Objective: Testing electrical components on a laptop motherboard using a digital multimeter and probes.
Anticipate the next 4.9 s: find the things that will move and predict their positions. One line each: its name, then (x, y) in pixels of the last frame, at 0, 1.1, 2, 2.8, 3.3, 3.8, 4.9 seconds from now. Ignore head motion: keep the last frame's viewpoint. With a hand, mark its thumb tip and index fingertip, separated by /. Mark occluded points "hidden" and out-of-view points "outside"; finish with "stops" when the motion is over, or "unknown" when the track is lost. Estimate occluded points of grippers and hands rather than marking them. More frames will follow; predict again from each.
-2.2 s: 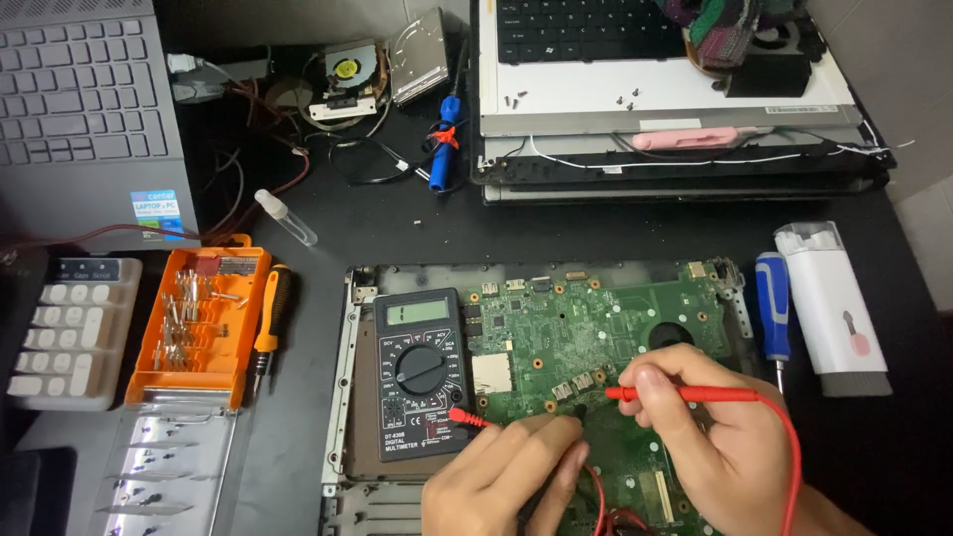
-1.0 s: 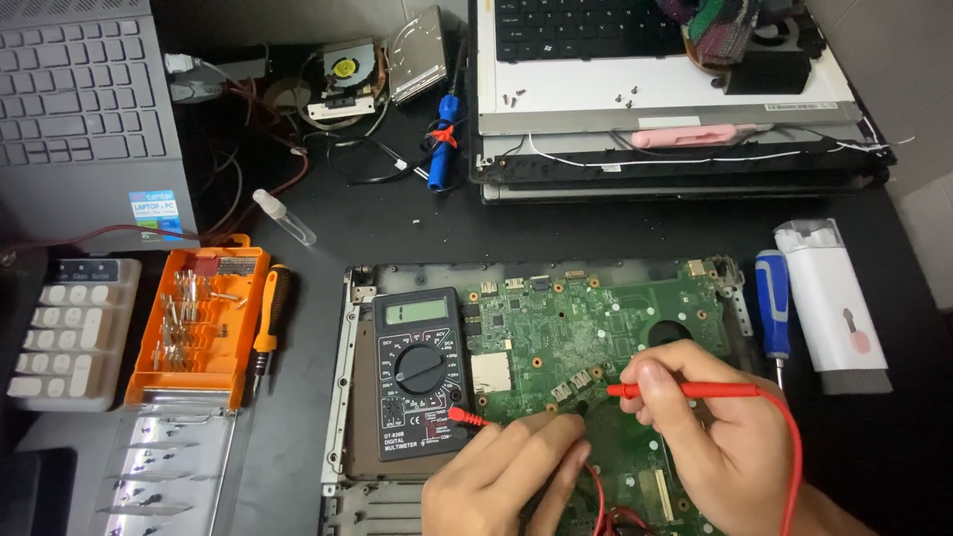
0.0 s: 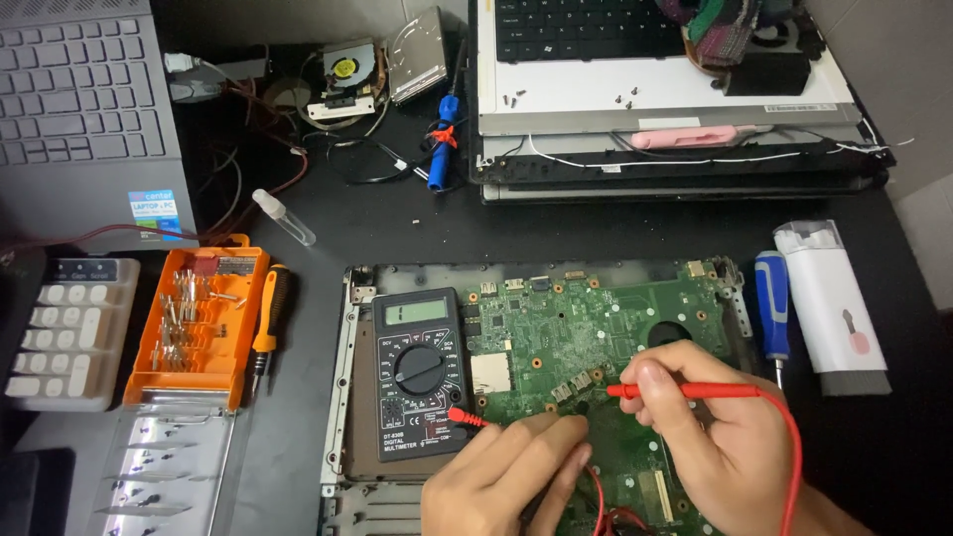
red multimeter probe: (683, 390) (690, 393) (685, 393) (681, 395) (679, 397) (679, 402) (673, 412)
right hand: (653, 366)/(624, 385) (661, 367)/(630, 389) (653, 371)/(627, 403) (647, 372)/(623, 399) (640, 378)/(623, 396) (640, 382)/(623, 396) (632, 391)/(616, 405)

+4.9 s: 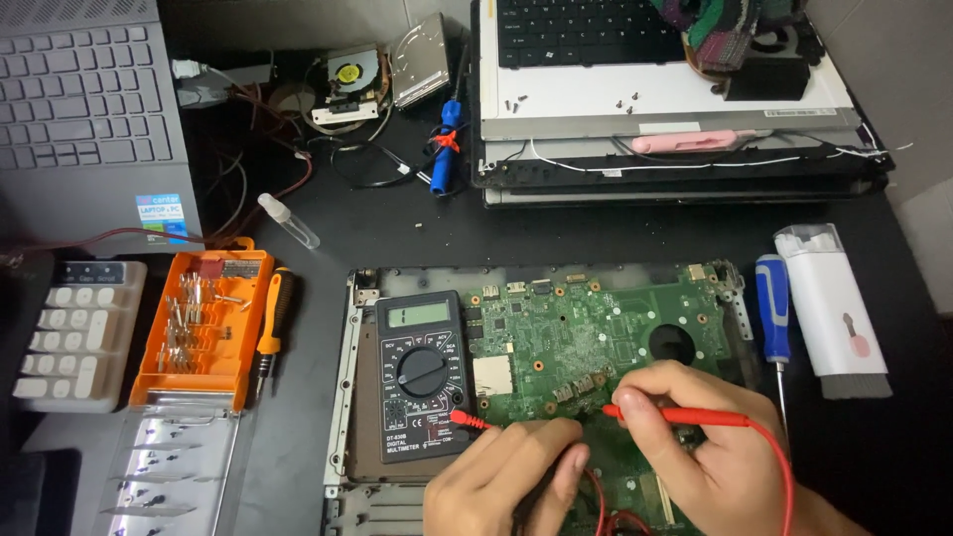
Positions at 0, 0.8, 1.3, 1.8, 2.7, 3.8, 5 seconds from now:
red multimeter probe: (675, 414) (670, 410) (676, 411) (693, 414) (583, 362) (432, 323) (461, 322)
black multimeter probe: (548, 475) (538, 472) (508, 484) (450, 380) (459, 437) (396, 389) (420, 391)
small green USB port board: (581, 392) (581, 392) (581, 392) (581, 392) hidden (570, 232) (620, 72)
left hand: (578, 443)/(585, 437) (576, 442)/(581, 436) (574, 465)/(587, 452) (516, 357)/(503, 408) outside/(539, 461) (496, 377)/(454, 389) (524, 389)/(486, 399)
right hand: (633, 393)/(618, 407) (626, 392)/(620, 412) (634, 396)/(620, 411) (633, 394)/(614, 379) (557, 410)/(534, 365) (586, 254)/(586, 209) (635, 56)/(638, 60)

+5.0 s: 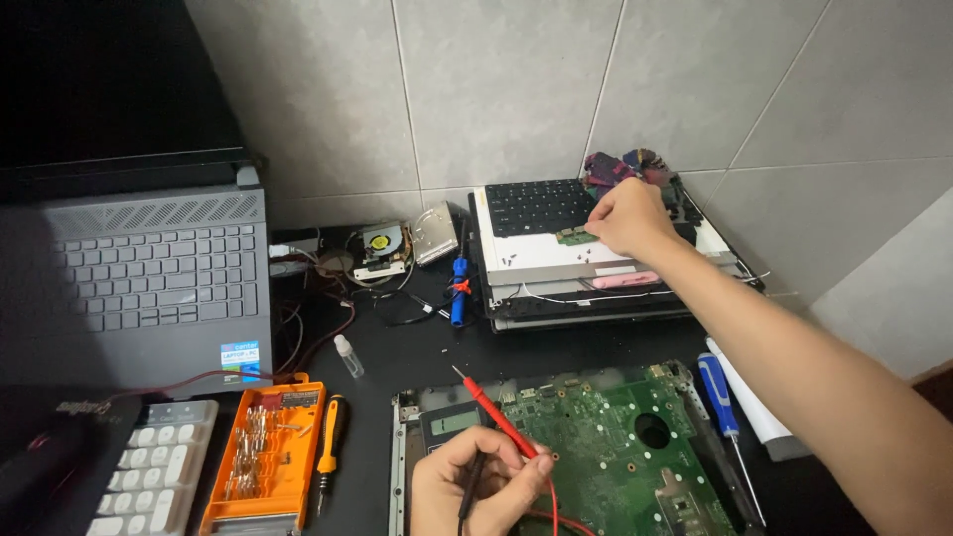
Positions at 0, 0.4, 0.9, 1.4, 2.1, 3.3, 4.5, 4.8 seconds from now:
red multimeter probe: (499, 417) (501, 420) (596, 461) (710, 446) (672, 488) stops
black multimeter probe: (474, 476) (477, 482) (555, 531) (537, 486) (591, 520) (592, 496) (598, 483) (598, 483)
left hand: (552, 465)/(526, 475) (554, 468)/(527, 480) outside (562, 464)/(601, 473) (607, 502)/(609, 512) (628, 512)/(603, 535) (643, 518)/(606, 527) (647, 520)/(606, 529)
right hand: (585, 226)/(587, 228) (587, 223)/(583, 208) (595, 489)/(577, 464) (674, 440)/(680, 411) (633, 484)/(637, 478) (632, 486)/(638, 495) stops

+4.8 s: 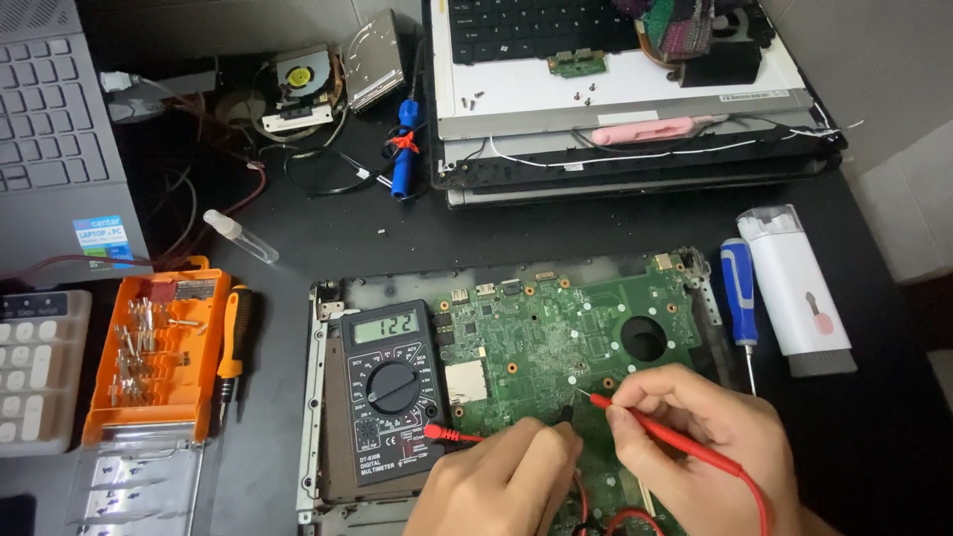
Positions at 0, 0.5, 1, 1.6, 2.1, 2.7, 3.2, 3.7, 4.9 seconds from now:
red multimeter probe: (661, 430) (660, 433) (661, 435) (658, 436) (659, 439) (682, 428) stops
black multimeter probe: (563, 423) (562, 424) (564, 424) (562, 430) (546, 483) (509, 486) (553, 498) (550, 492) (551, 501)
left hand: (621, 488)/(568, 473) (619, 494)/(561, 482) (576, 451)/(556, 473) (580, 463)/(567, 462) (576, 486)/(575, 469) (543, 465)/(552, 439) (576, 501)/(590, 467) (573, 493)/(584, 461) (575, 497)/(588, 472)
right hand: (615, 415)/(617, 427) (612, 414)/(614, 429) (612, 417)/(613, 429) (611, 417)/(614, 436) (611, 422)/(608, 431) (633, 416)/(623, 421) (651, 413)/(630, 429) stops

